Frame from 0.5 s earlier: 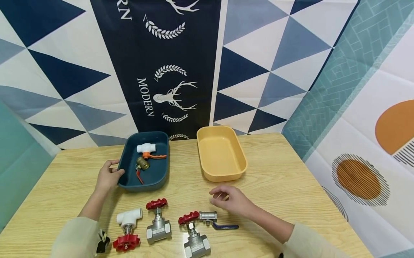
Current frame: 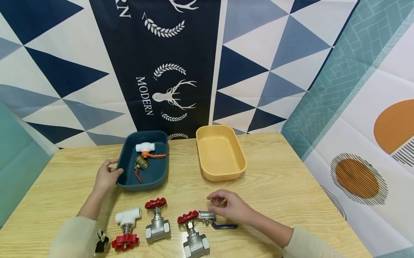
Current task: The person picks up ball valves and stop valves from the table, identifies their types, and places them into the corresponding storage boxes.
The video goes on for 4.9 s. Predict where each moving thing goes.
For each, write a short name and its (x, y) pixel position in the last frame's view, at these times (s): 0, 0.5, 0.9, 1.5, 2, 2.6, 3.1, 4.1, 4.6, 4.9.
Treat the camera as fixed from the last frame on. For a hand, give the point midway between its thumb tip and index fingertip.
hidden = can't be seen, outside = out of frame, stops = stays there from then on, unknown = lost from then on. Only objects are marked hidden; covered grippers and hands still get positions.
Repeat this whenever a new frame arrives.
steel ball valve with blue lever: (210, 218) (210, 218) (209, 216) (208, 215) (210, 207) (211, 197) (208, 192) (198, 182) (192, 179) (189, 178)
right hand: (215, 205) (212, 211) (210, 216) (209, 217) (211, 209) (212, 199) (209, 193) (199, 184) (193, 182) (191, 180)

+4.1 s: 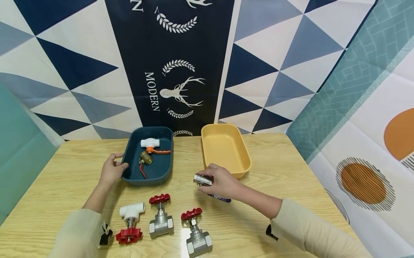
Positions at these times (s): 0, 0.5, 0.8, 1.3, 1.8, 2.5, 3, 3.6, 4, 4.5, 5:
steel ball valve with blue lever: (204, 181) (198, 177) (196, 176) (191, 172) (186, 169) (182, 166) (176, 164) (169, 161) (167, 158) (162, 155) (159, 153)
right hand: (204, 182) (199, 180) (197, 178) (191, 174) (186, 171) (182, 168) (178, 165) (170, 162) (167, 160) (165, 155) (162, 151)

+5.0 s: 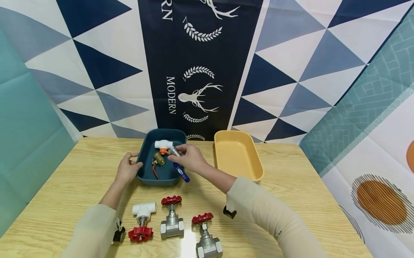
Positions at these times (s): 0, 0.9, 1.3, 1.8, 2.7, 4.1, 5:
steel ball valve with blue lever: (175, 155) (174, 159) (172, 159) (169, 159) (166, 158) (163, 161) (164, 162)

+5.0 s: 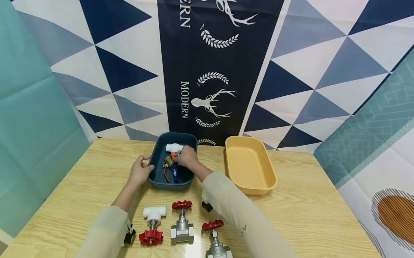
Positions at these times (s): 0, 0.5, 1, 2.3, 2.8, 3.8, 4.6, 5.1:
right hand: (183, 157) (182, 158) (182, 159) (184, 153) (184, 157) (194, 156) (213, 152) (227, 151)

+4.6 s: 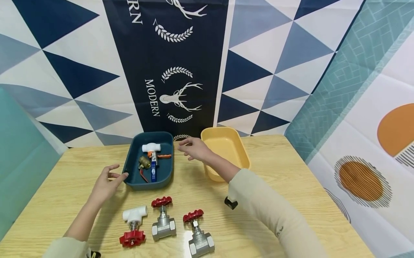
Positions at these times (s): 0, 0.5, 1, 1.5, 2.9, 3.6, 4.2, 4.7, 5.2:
left hand: (129, 169) (128, 168) (127, 176) (127, 180) (138, 203) (141, 212) (142, 213) (140, 214) (143, 211)
right hand: (184, 147) (198, 144) (219, 141) (237, 137) (252, 147) (250, 149) stops

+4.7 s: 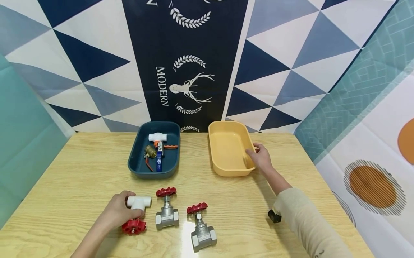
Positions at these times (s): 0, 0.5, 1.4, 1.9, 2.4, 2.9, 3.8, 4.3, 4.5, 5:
white stop valve with red handwheel: (137, 213) (140, 209) (138, 202) (138, 197) (141, 191) (148, 186) (156, 176) (159, 172) (161, 170) (167, 162)
left hand: (145, 204) (148, 202) (146, 195) (146, 191) (150, 184) (157, 178) (164, 167) (166, 163) (169, 161) (174, 154)

